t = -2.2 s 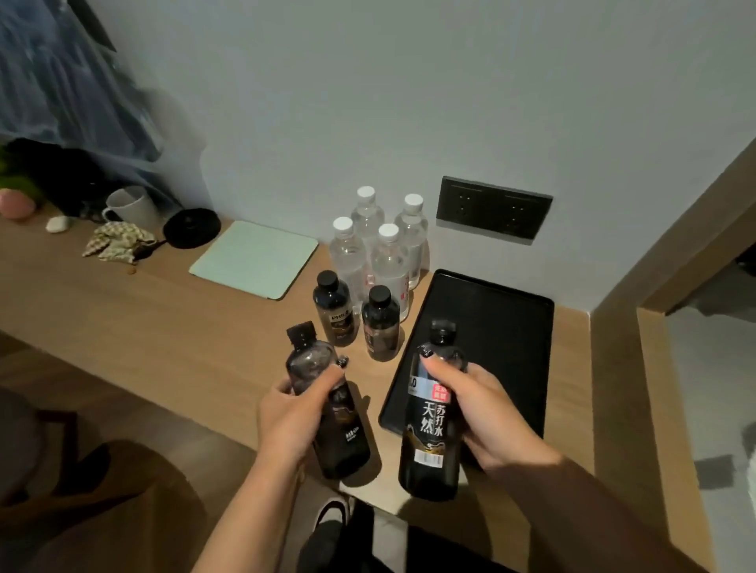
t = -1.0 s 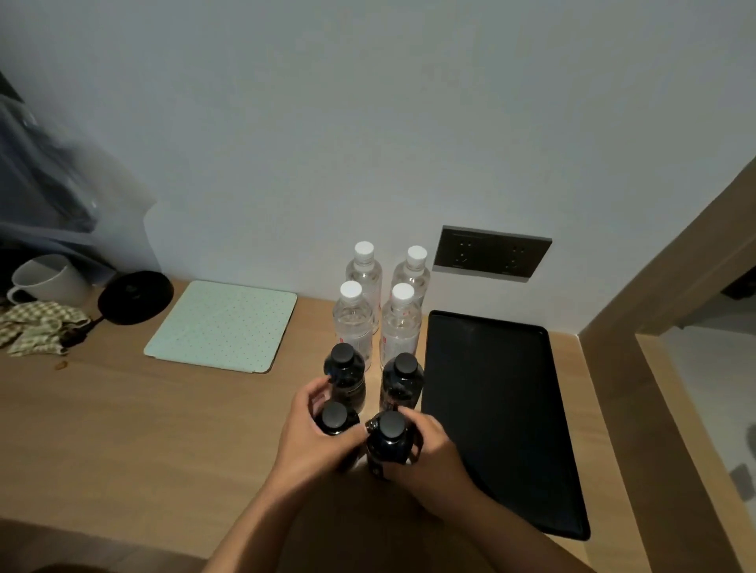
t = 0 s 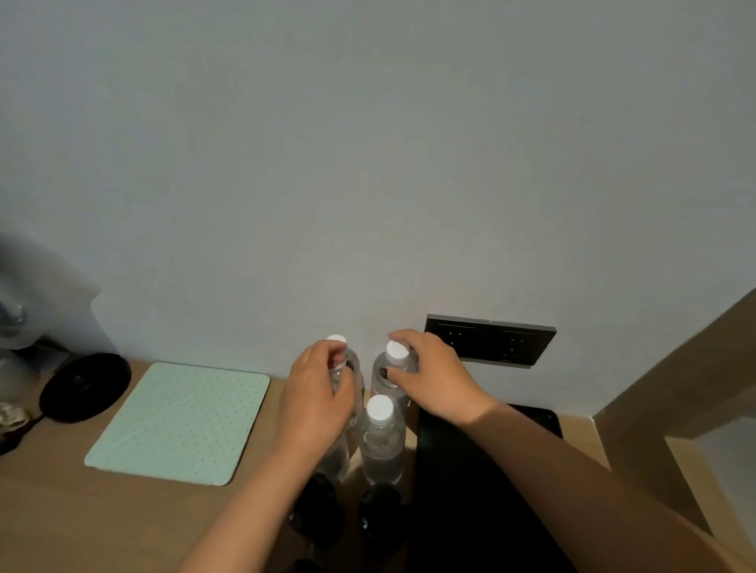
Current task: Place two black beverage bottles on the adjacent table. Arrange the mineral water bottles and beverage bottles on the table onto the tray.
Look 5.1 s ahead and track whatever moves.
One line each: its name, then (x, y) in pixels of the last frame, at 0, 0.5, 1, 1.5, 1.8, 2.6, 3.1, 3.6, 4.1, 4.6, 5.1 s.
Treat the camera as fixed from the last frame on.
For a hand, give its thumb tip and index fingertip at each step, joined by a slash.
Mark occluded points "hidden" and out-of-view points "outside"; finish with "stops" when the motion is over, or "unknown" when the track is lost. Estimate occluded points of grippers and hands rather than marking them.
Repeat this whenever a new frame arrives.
clear water bottle with white cap: (391, 378) (398, 374) (428, 298) (498, 361) (510, 386) (484, 400) (484, 399) (504, 396) (504, 396) (504, 396) (499, 391)
clear water bottle with white cap: (382, 442) (382, 442) (382, 442) (382, 442) (382, 442) (392, 447) (395, 446) (400, 419) (504, 443) (566, 437) (540, 406)
left hand: (347, 365)/(346, 344) (334, 388)/(337, 370) (443, 359)/(393, 274) (517, 422)/(484, 348) (445, 408)/(433, 378) (398, 398)/(406, 391) (407, 397)/(403, 387) (401, 348)/(402, 341) (555, 370)/(554, 345) (512, 393)/(510, 340) (495, 408)/(514, 349)
right hand: (388, 369)/(387, 334) (403, 345)/(398, 325) (462, 213)/(442, 163) (535, 279)/(535, 273) (521, 365)/(524, 338) (493, 383)/(498, 356) (491, 382)/(500, 355) (497, 382)/(541, 345) (479, 480)/(489, 407) (538, 454)/(578, 419) (511, 424)/(546, 394)

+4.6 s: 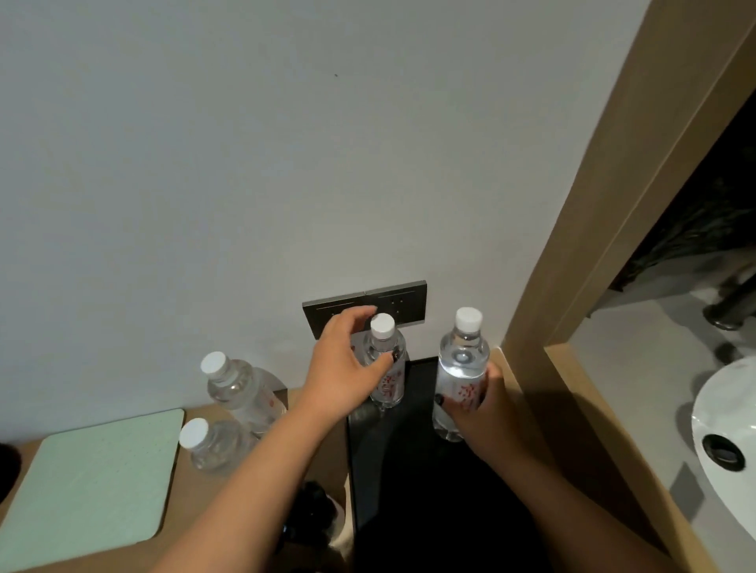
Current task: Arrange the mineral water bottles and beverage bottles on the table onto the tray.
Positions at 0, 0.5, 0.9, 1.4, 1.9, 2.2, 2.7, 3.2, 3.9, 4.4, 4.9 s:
clear water bottle with white cap: (461, 376) (440, 352) (437, 344) (434, 349) stops
clear water bottle with white cap: (219, 447) (219, 447) (219, 447) (219, 447) (219, 447) (219, 447) (218, 467) (171, 467) (168, 509) (349, 464) (384, 407)
left hand: (391, 355)/(378, 306) (392, 371)/(389, 312) (379, 373)/(378, 316) (379, 378)/(367, 313) (258, 446)/(209, 398) (179, 468)/(132, 426) (199, 446)/(198, 415) (147, 424)/(145, 393) unknown
right hand: (437, 400)/(468, 356) (418, 379)/(446, 341) (414, 373)/(442, 333) (418, 380)/(453, 334) (424, 403)/(438, 348) (338, 458)/(323, 421) (264, 513)/(227, 499) (319, 513)/(312, 471) (266, 519)/(346, 380) (341, 493)/(384, 389) (371, 442)/(395, 387)

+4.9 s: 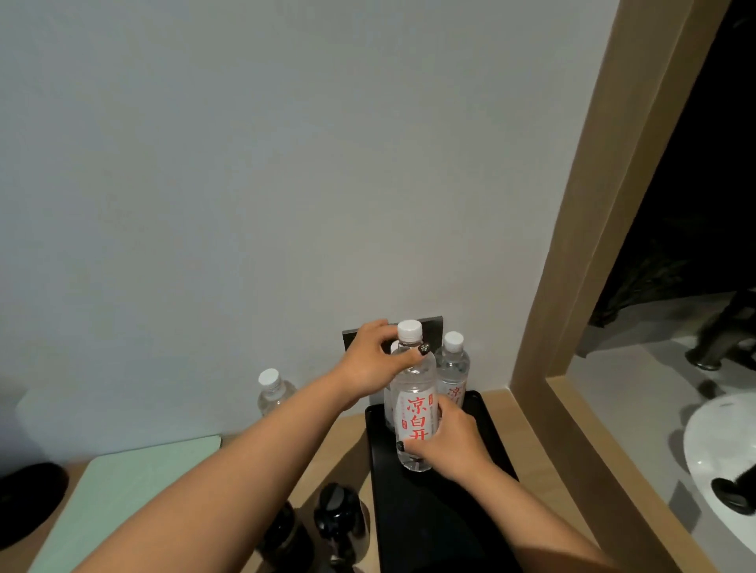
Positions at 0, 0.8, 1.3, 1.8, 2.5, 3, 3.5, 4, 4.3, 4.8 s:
clear water bottle with white cap: (415, 399) (411, 406) (409, 403) (397, 416) (397, 416) (397, 416) (397, 416) (397, 416) (413, 415) (414, 409)
clear water bottle with white cap: (275, 395) (275, 395) (275, 395) (275, 395) (285, 429) (275, 448) (376, 418) (475, 445) (466, 429) (460, 413)
left hand: (424, 353)/(421, 343) (424, 403)/(415, 378) (422, 402)/(411, 377) (320, 384)/(317, 373) (280, 393)/(279, 377) (257, 374)/(245, 389) (372, 342)/(358, 360) (412, 400)/(417, 363) (415, 407)/(419, 372) (414, 407)/(420, 374)
right hand: (400, 445)/(418, 401) (399, 453)/(408, 421) (398, 448)/(407, 414) (426, 445)/(434, 415) (370, 477)/(361, 466) (326, 463)/(326, 438) (354, 450)/(379, 398) (449, 470)/(476, 438) (445, 456)/(467, 423) (440, 439)/(461, 410)

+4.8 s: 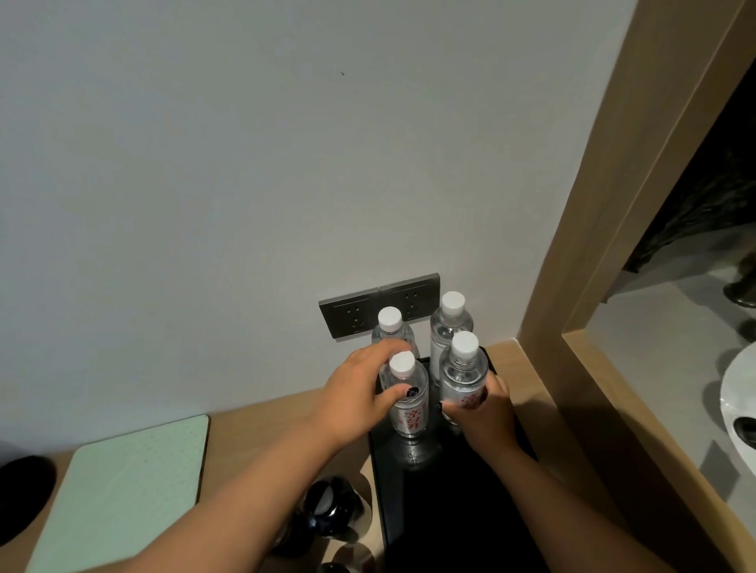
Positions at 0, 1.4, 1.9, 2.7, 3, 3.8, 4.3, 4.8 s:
black beverage bottle: (333, 506) (333, 506) (332, 513) (398, 511) (432, 496) (425, 452) (418, 452) (400, 482)
left hand: (408, 387)/(413, 349) (363, 440)/(366, 401) (328, 522)/(344, 482) (408, 465)/(378, 452) (418, 465)/(411, 456) (402, 432)/(416, 410) (397, 444)/(404, 418) (267, 477)/(268, 449)
right hand: (442, 410)/(464, 375) (469, 472)/(503, 430) (405, 513)/(415, 476) (376, 555)/(413, 481) (401, 550)/(436, 495) (406, 490)/(423, 443) (401, 481)/(423, 434) (408, 513)/(455, 462)

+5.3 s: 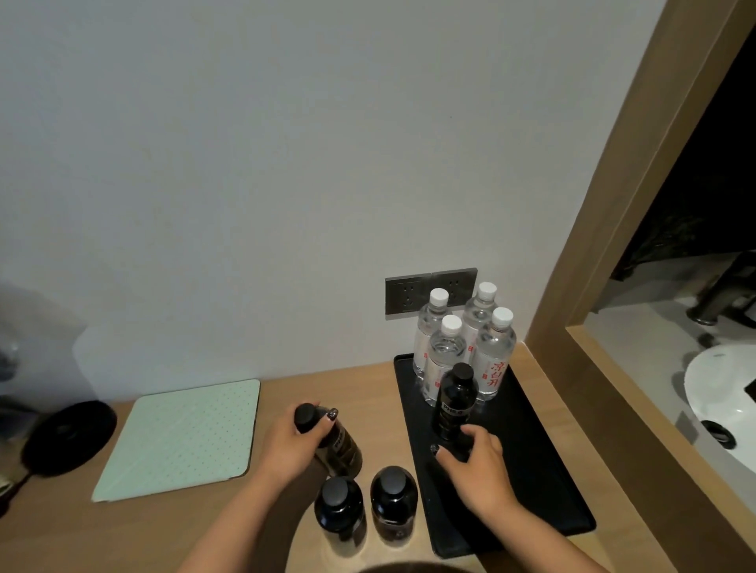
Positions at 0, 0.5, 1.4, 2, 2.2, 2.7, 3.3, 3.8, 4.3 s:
black beverage bottle: (330, 442) (431, 402) (522, 424) (512, 399) (510, 395) stops
black beverage bottle: (393, 503) (393, 503) (393, 503) (393, 503) (393, 503) (393, 503) (393, 503) (402, 524) (382, 545)
left hand: (332, 416)/(323, 399) (435, 381)/(439, 363) (467, 392)/(477, 366) (471, 399)/(475, 366) (470, 397)/(475, 363) (456, 405)/(475, 356) (420, 447)/(402, 416) (424, 487)/(409, 471) (390, 482)/(364, 488)
right hand: (439, 448)/(460, 423) (429, 445)/(444, 388) (497, 456)/(518, 416) (497, 428)/(509, 402) (498, 425)/(508, 406) (500, 454)/(523, 416) (499, 497)/(501, 455) (448, 545)/(449, 490) outside/(378, 540)

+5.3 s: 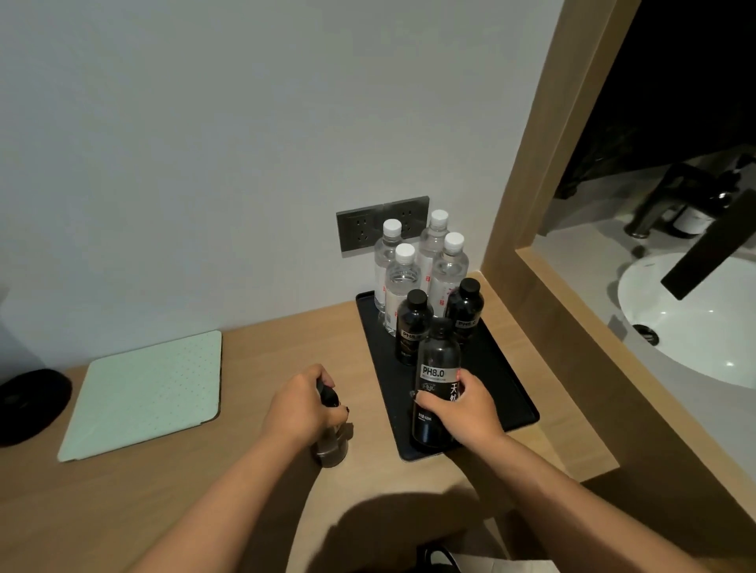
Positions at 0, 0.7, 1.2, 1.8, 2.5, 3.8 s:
black beverage bottle: (436, 384) (429, 368) (429, 356) (428, 360) (435, 337) (444, 340)
black beverage bottle: (330, 425) (334, 422) (333, 413) (344, 402) (447, 407) (471, 346)
left hand: (344, 411)/(332, 390) (346, 409)/(331, 389) (353, 401)/(323, 384) (332, 385)/(327, 376) (461, 408)/(451, 381) (438, 356)/(443, 311)
right hand: (414, 398)/(435, 378) (416, 395)/(428, 359) (415, 383)/(432, 346) (415, 396)/(443, 348) (435, 450)/(443, 399) (459, 370)/(481, 345)

